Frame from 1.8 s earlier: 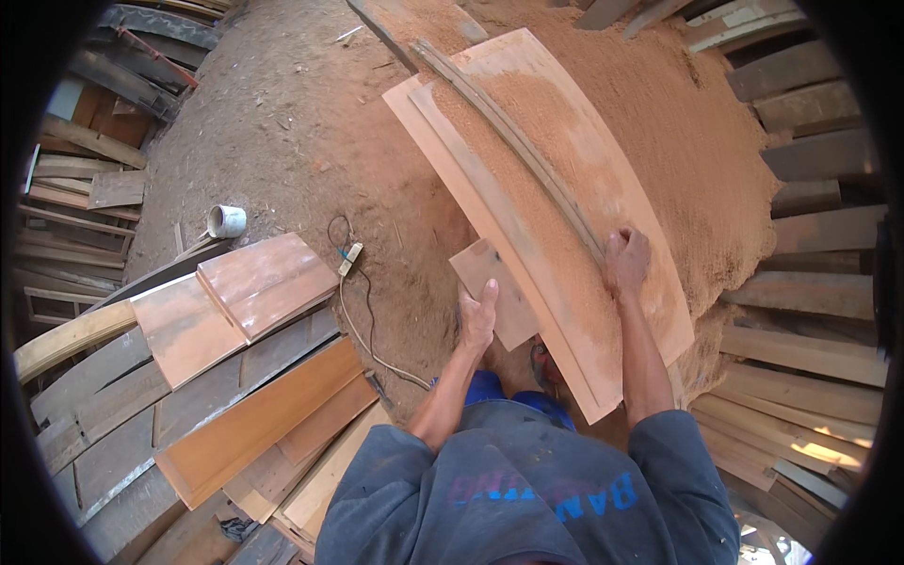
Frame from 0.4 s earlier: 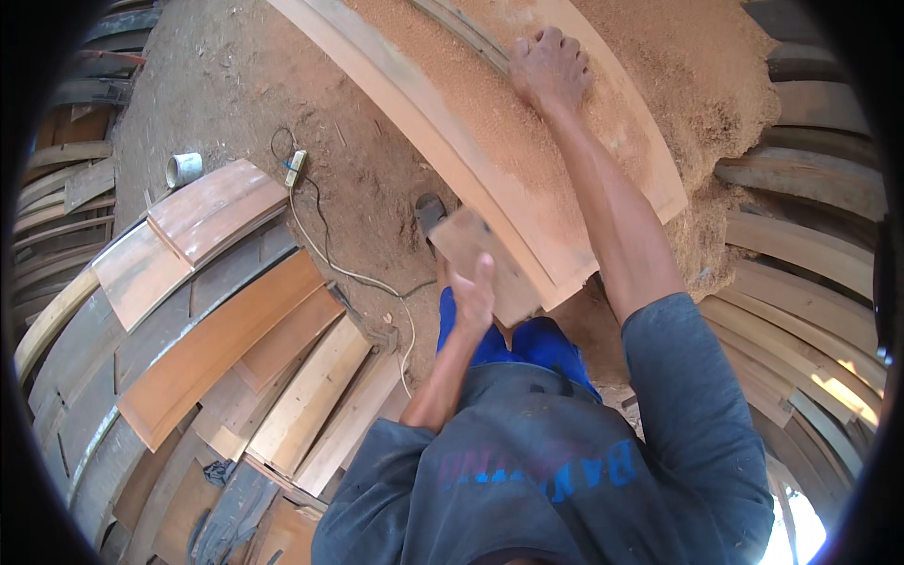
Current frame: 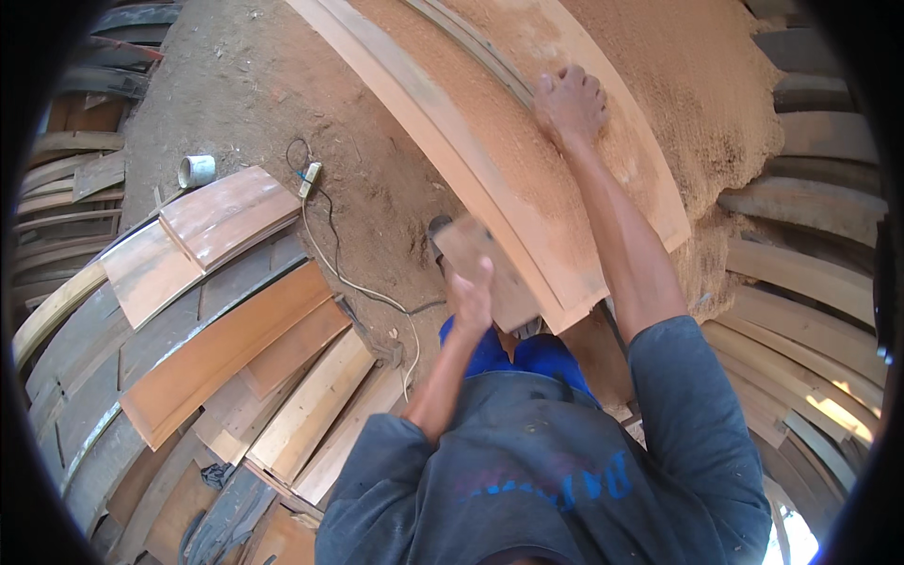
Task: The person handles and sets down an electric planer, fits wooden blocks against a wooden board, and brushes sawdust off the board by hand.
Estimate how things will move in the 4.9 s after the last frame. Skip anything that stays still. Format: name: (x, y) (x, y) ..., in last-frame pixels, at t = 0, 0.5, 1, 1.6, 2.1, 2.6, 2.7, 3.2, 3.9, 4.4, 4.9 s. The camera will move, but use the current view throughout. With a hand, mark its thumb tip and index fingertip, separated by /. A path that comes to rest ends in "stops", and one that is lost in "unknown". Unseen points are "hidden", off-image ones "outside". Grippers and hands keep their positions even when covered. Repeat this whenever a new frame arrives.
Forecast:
small grooved wooden block: (487, 271) (338, 209) (391, 219) (442, 214) (402, 150) (297, 43) (298, 35) (419, 178) (505, 295) (448, 221) (489, 267)
left hand: (486, 259)/(473, 244) (290, 218)/(320, 167) (356, 219)/(400, 197) (448, 210)/(434, 196) (398, 136)/(391, 131) (286, 27)/(293, 37) (290, 20)/(296, 28) (418, 165)/(407, 156) (510, 290)/(488, 272) (423, 230)/(441, 209) (502, 275)/(489, 261)
right hand: (546, 79)/(567, 73) (552, 84)/(570, 79) (556, 85)/(575, 79) (556, 87)/(574, 81) (560, 92)/(576, 85) (562, 104)/(578, 95) (565, 104)/(582, 95) (555, 85)/(572, 84) (542, 73)/(561, 69) (542, 76)/(560, 70) (547, 85)/(568, 82)

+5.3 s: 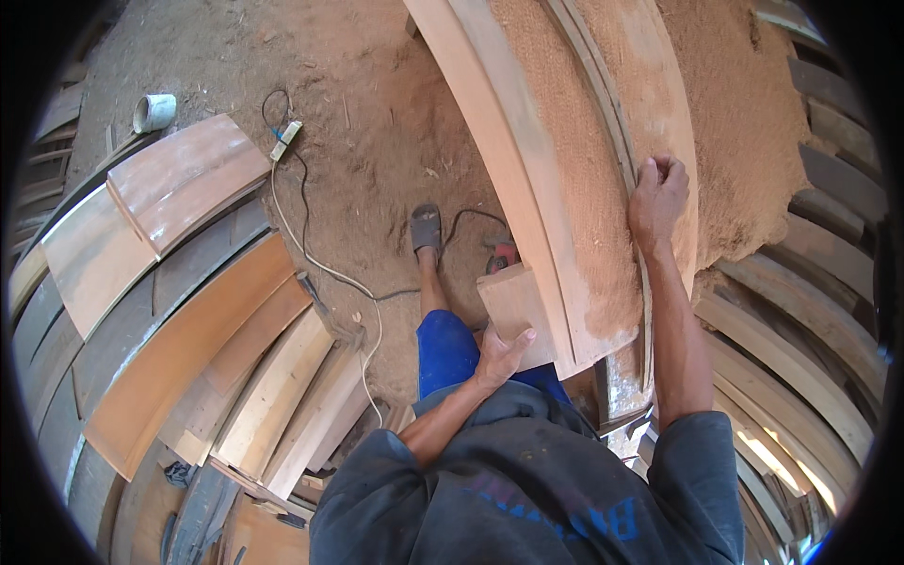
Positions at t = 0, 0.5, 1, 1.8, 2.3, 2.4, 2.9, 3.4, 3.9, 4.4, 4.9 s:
small grooved wooden block: (517, 314) (386, 40) (398, 81) (492, 291) (491, 275) (505, 308) (423, 135) (355, 7) (485, 261) (482, 276) (505, 327)
left hand: (533, 333)/(520, 310) (392, 28)/(385, 40) (415, 74)/(398, 71) (510, 303)/(483, 272) (509, 283)/(483, 255) (522, 324)/(500, 295) (434, 127)/(417, 120) outside (499, 268)/(485, 232) (500, 279)/(488, 251) (520, 337)/(510, 303)
right hand: (647, 161)/(657, 157) (642, 179)/(652, 174) (638, 160)/(646, 160) (630, 144)/(632, 142) (633, 150)/(635, 153) (634, 149)/(638, 154) (631, 162)/(637, 166) (632, 164)/(638, 167) (657, 225)/(661, 210) (636, 344)/(643, 336) (636, 344)/(643, 336)

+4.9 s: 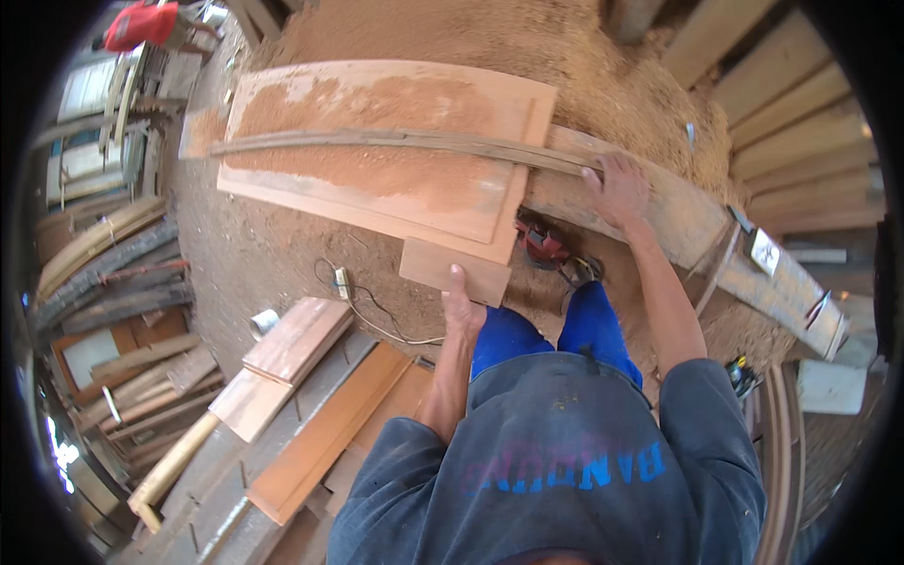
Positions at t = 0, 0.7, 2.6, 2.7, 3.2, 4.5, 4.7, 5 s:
small grooved wooden block: (455, 271) (476, 272) (571, 319) (568, 316) (641, 240) (681, 232) stops
long narrow wooden strip: (431, 141) (483, 106) (418, 140) stops
left hand: (457, 268)/(457, 254) (486, 281)/(487, 268) (574, 326)/(573, 304) (570, 322)/(569, 301) (491, 273)/(490, 271) (431, 227)/(434, 223) (436, 223)/(440, 222) (427, 230)/(431, 226)
right hand: (586, 172)/(598, 159) (640, 138)/(644, 148) (625, 211)/(629, 209) (619, 228)/(622, 225) (658, 248)/(640, 252) (585, 194)/(605, 161) (588, 199)/(605, 175) (554, 284)/(560, 274)

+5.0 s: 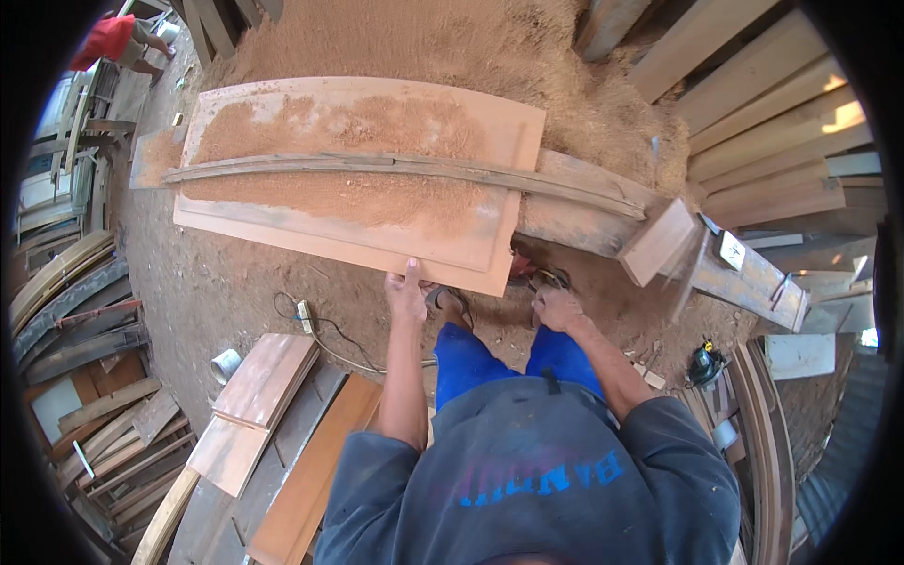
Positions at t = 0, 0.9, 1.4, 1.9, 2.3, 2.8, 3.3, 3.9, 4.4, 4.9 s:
red electric planer: (523, 266) (503, 296) (490, 317) (496, 312) (504, 298) (473, 290) (418, 283) (328, 263) (260, 248) (193, 249)
left hand: (412, 259)/(413, 254) (430, 275)/(426, 265) (486, 362)/(475, 363) (513, 342)/(484, 332) (525, 328)/(501, 316) (495, 321)/(470, 306) (445, 307)/(425, 293) (359, 285)/(345, 273) (285, 268)/(279, 257) (209, 262)/(213, 255)
right hand: (537, 301)/(541, 290) (517, 276)/(523, 257) (488, 341)/(488, 313) (514, 357)/(513, 331) (532, 341)/(534, 318) (498, 336)/(508, 311) (438, 324)/(452, 299) (333, 299)/(359, 276) (259, 276)/(285, 257) (184, 273)/(206, 260)

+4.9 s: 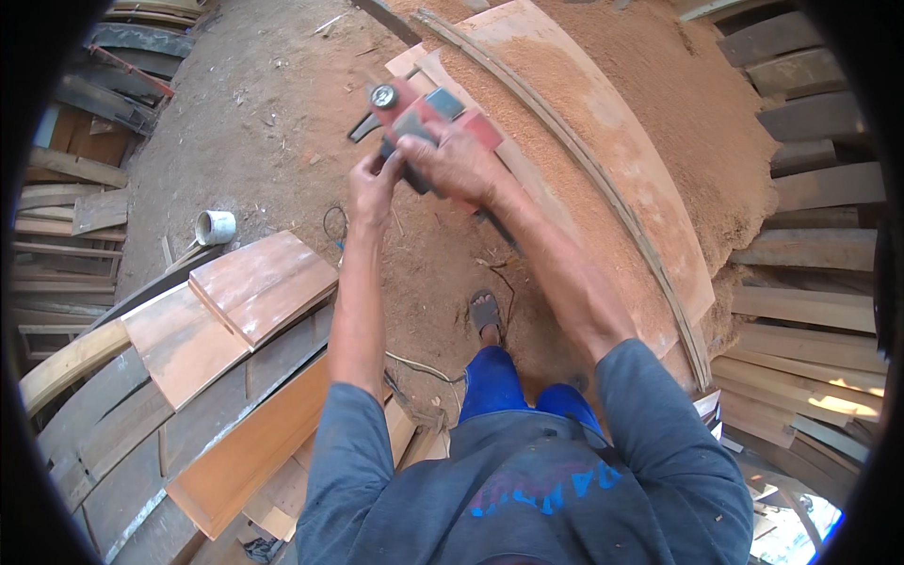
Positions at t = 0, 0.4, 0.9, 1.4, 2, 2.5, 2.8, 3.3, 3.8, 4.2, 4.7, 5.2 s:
small grooved wooden block: (708, 405) (708, 405) (708, 405) (708, 405) (708, 405) (708, 405) (703, 408) (688, 411) (582, 371) (596, 372) (470, 197) (444, 186)
red electric planer: (424, 130) (477, 279) (574, 374) hidden hidden (592, 365) stops
left hand: (403, 155)/(402, 148) (456, 301)/(452, 300) (515, 224)/(507, 225) (484, 200)/(477, 194) (470, 191)/(473, 182) (498, 220)/(489, 213) (594, 394)/(588, 397) (617, 403)/(614, 385) (571, 351)/(558, 329) (583, 351)/(566, 332) (459, 171)/(448, 171) (446, 160)/(434, 161)
right hand: (403, 149)/(421, 156) (467, 304)/(473, 287) (573, 369)/(582, 353) (575, 362)/(587, 348) (550, 364)/(561, 355) (628, 421)/(627, 423) (678, 397)/(691, 410) (654, 416)/(678, 394) (651, 298)/(668, 275) (650, 281)/(668, 262) (651, 297)/(672, 277) (650, 300)/(671, 281)

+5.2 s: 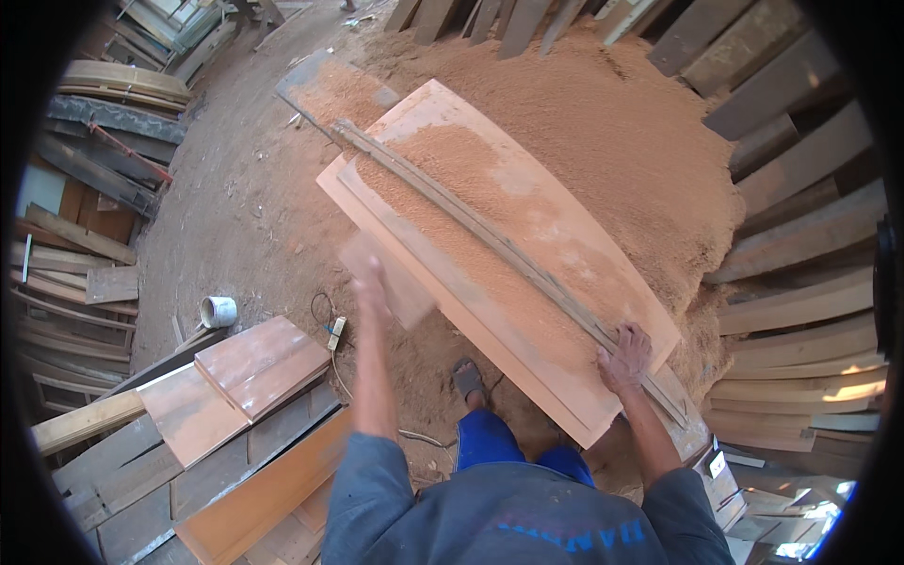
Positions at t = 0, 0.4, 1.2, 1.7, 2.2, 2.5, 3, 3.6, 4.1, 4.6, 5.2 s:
small grooved wooden block: (387, 278) (531, 432) (677, 450) (677, 443) (684, 453) (680, 451) (680, 451) (680, 451) (680, 451) (677, 448) (686, 459)
metal try square: (703, 371) (703, 371) (703, 371) (703, 371) (703, 371) (703, 371) (724, 419) (741, 472) (691, 493) (699, 504) (699, 504)
left hand: (385, 255)/(381, 254) (522, 419)/(511, 402) (575, 427)/(583, 397) (562, 420)/(575, 387) (637, 394)/(650, 365) (653, 381)/(653, 355) (658, 389)/(660, 365) (654, 379)/(654, 356) (655, 376)/(653, 356) (659, 379)/(654, 361) (502, 332)/(465, 328)
right hand: (604, 354)/(625, 330) (592, 347)/(610, 326) (665, 457)/(651, 454) (665, 449)/(665, 450) (691, 442)/(697, 441) (702, 408)/(706, 406) (690, 370)/(693, 366) (720, 510)/(722, 507) (663, 490)/(666, 492) (670, 439)/(684, 431) (656, 414)/(683, 398)

